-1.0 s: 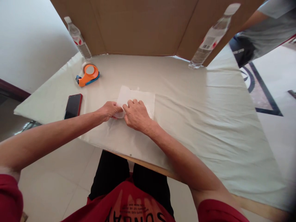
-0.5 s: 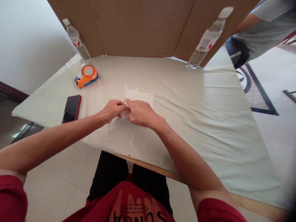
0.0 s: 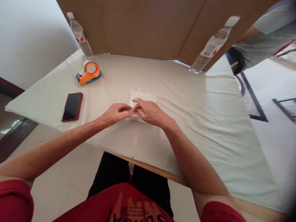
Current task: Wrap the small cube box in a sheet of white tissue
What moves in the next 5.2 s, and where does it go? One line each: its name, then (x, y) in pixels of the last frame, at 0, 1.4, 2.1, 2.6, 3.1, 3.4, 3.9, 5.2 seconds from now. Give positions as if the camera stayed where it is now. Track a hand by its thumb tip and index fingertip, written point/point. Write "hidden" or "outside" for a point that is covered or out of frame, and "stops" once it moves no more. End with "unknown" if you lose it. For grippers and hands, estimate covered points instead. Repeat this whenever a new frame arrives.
left hand: (129, 115)/(132, 112) (130, 115)/(135, 115) (132, 117)/(135, 116) (132, 117)/(136, 115) (132, 116)/(136, 115) (132, 116)/(136, 116) (132, 115)/(137, 114) (134, 114)/(137, 107)
right hand: (140, 110)/(131, 102) (154, 117)/(158, 114) (150, 115)/(155, 112) (148, 112)/(153, 114) (146, 112)/(154, 102) (144, 109)/(151, 98) (139, 110)/(140, 102) (141, 108)/(137, 99)

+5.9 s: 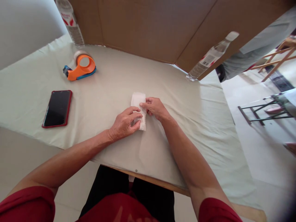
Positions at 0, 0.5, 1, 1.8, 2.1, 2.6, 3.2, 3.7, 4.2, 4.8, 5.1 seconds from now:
white translucent wrapping sheet: (139, 110) (140, 109) (139, 112) (138, 121) (137, 124) (139, 121) (140, 119) (139, 116) (140, 119) stops
left hand: (138, 120)/(142, 118) (137, 120)/(141, 115) (136, 119)/(139, 115) (137, 121)/(136, 114) (137, 124)/(133, 121) (136, 124)/(138, 116) (137, 117)/(132, 111) (138, 123)/(135, 117) (138, 127)/(137, 120) (139, 123)/(135, 118) (139, 122)/(135, 117)
right hand: (140, 104)/(141, 104) (140, 103)/(140, 100) (137, 105)/(139, 104) (139, 123)/(140, 123) (138, 131)/(137, 123) (142, 120)/(143, 117) (138, 124)/(143, 107) (138, 126)/(147, 107) (137, 129)/(140, 110) (152, 111)/(151, 109) (140, 111)/(141, 110)

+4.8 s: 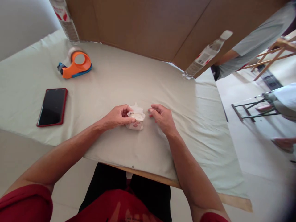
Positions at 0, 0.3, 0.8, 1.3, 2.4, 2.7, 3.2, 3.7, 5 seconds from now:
left hand: (136, 121)/(132, 115) (136, 119)/(132, 114) (137, 118)/(133, 115) (136, 117)/(133, 113) (137, 117)/(134, 102) (137, 119)/(134, 102) (138, 119)/(136, 102) (137, 119)/(136, 103) (138, 119)/(136, 106)
right hand: (149, 108)/(148, 106) (137, 108)/(138, 107) (139, 110)/(142, 111) (140, 109)/(143, 110) (136, 119)/(140, 105) (141, 112)/(141, 104) (138, 108)/(138, 111) (148, 101)/(147, 104) (152, 99)/(151, 107)

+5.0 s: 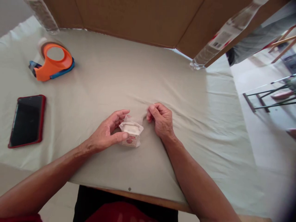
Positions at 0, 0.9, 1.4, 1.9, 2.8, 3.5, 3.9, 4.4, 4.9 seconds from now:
white translucent wrapping sheet: (131, 131) (129, 136) (128, 139) (128, 137) (131, 138) (130, 133) (131, 123) (135, 128) (136, 127)
small cream cube box with red logo: (131, 136) (128, 147) (129, 146) (128, 143) (129, 148) (129, 145) (132, 138) stops
left hand: (129, 134)/(128, 113) (125, 128)/(128, 121) (125, 131)/(132, 127) (125, 129)/(129, 124) (118, 121)/(117, 120) (111, 111)/(109, 111) (121, 103)/(118, 98) (133, 104)/(130, 96) (134, 103)/(129, 103)
right hand: (149, 104)/(149, 112) (146, 106)/(147, 113) (135, 125)/(138, 131) (134, 125)/(137, 132) (171, 117)/(170, 122) (181, 105)/(182, 109) (185, 83)/(186, 92) (147, 78)/(148, 83) (136, 86)/(140, 90)

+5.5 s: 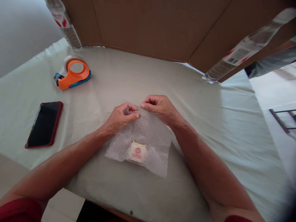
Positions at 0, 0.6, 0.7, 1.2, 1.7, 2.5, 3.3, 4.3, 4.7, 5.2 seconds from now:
right hand: (139, 105)/(144, 109) (138, 107)/(144, 111) (138, 107)/(144, 111) (138, 108)/(144, 113) (138, 108)/(144, 112) (143, 110)/(143, 109) (140, 113)/(142, 114) (139, 111)/(141, 115) (138, 111)/(141, 115) (137, 112)/(141, 114)

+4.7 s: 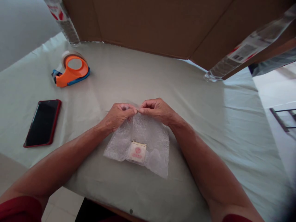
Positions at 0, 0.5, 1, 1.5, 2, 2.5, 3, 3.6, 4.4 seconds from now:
white translucent wrapping sheet: (140, 141) (139, 140) (138, 139) (139, 137) (139, 141) (135, 164) (135, 151) (134, 150) (138, 138)
small cream cube box with red logo: (137, 152) (137, 152) (137, 152) (137, 152) (137, 152) (137, 152) (179, 157) (243, 198) (243, 198)
left hand: (138, 111)/(135, 114) (139, 110)/(135, 113) (133, 109)/(133, 112) (127, 112)/(130, 108) (122, 148)/(124, 124) (113, 177)/(117, 163) (129, 177)/(131, 140) (113, 134)/(108, 116) (118, 130)/(119, 115)
right hand: (138, 110)/(142, 114) (137, 111)/(141, 113) (139, 110)/(142, 113) (152, 119)/(152, 119) (156, 156)/(155, 142) (160, 200)/(156, 198) (167, 159)/(170, 141) (164, 145)/(169, 126) (179, 140)/(176, 127)

